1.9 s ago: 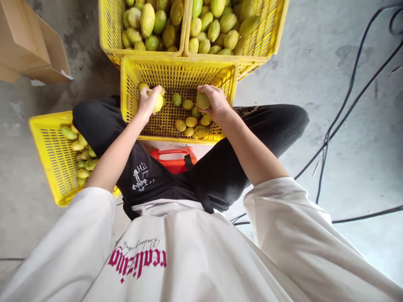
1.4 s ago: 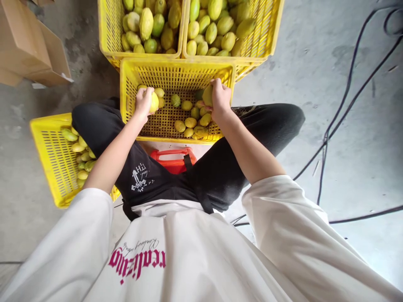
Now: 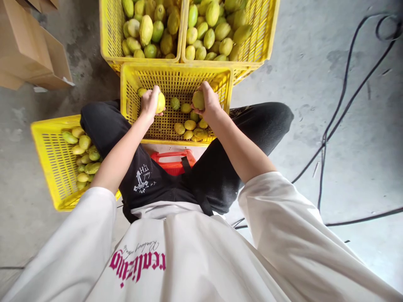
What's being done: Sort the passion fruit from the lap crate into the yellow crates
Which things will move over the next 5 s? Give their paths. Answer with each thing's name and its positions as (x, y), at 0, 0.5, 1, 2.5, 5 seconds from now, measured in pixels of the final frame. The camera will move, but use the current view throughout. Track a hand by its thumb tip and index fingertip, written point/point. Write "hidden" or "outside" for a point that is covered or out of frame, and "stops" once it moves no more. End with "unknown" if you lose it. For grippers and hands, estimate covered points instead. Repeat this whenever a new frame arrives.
yellow passion fruit: (159, 102) (155, 100) (156, 104) (157, 108) (144, 107)
left hand: (160, 82)/(157, 94) (147, 65)/(151, 90) (157, 72)/(155, 92) (164, 83)/(155, 98) (150, 81)/(141, 98)
right hand: (193, 82)/(198, 91) (204, 80)/(204, 87) (189, 81)/(196, 90) (198, 83)/(198, 91) (196, 90)/(202, 95)

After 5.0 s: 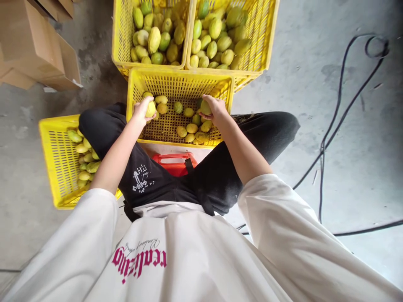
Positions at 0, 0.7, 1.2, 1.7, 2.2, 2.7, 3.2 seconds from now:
yellow passion fruit: (150, 108) (162, 109) stops
left hand: (156, 84)/(148, 100) (169, 83)/(161, 99) (169, 80)/(164, 97) (166, 93)/(164, 100) (165, 94)/(160, 100) (163, 93)/(159, 100) (165, 90)/(160, 100)
right hand: (199, 94)/(205, 99) (195, 89)/(201, 100) (189, 98)/(197, 100) unknown

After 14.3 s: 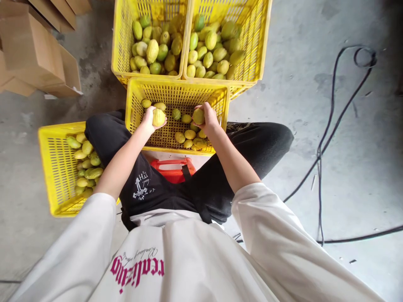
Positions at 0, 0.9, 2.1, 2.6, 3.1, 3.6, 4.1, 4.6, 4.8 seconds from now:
green-yellow passion fruit: (199, 117) (191, 111) (194, 106) (198, 107) (197, 106) (199, 108) (199, 110) (195, 113) (195, 111)
left hand: (155, 104)/(160, 107) (163, 97)/(160, 103) (154, 98)/(156, 104) (154, 95)/(159, 104) unknown
right hand: (195, 101)/(195, 108) (186, 100)/(190, 102) (194, 87)/(188, 97) (189, 90)/(188, 100) (200, 87)/(195, 97) (193, 86)/(195, 97) (195, 86)/(197, 97) (188, 95)/(195, 103) (193, 89)/(195, 102)

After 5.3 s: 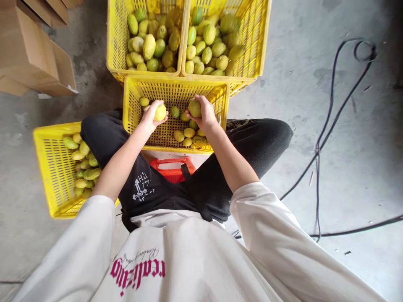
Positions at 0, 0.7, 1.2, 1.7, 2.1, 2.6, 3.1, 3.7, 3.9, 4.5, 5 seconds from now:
yellow passion fruit: (160, 112) (158, 119) (144, 32) (133, 52) (126, 66) stops
green-yellow passion fruit: (195, 108) (188, 118) (223, 32) hidden hidden hidden hidden hidden hidden hidden hidden
pale yellow passion fruit: hidden hidden (152, 117) (152, 117) (152, 117) (152, 117) (152, 117) (157, 118) (162, 115) (155, 136) (165, 142)
yellowish-green passion fruit: (184, 117) (184, 117) (184, 117) (184, 117) (184, 117) (184, 117) (184, 117) (183, 121) (179, 119) (192, 140) (188, 142)
left hand: (154, 90)/(160, 99) (151, 108)/(159, 104) (133, 27)/(139, 23) (151, 108)/(141, 136) (156, 136)/(152, 149) (147, 126)/(146, 122) (152, 127)/(151, 120) (159, 125)/(156, 120) (161, 114)/(159, 117) (145, 113)/(155, 127) (158, 115)/(165, 130)
right hand: (193, 82)/(193, 97) (191, 107)/(188, 107) (228, 30)/(220, 42) (328, 162)/(234, 149) (348, 198)/(239, 174) (190, 104)/(195, 116) (194, 116)/(195, 119) (180, 128)/(182, 122) (175, 121)/(179, 118) (194, 126)/(193, 132) (195, 120)/(186, 133)

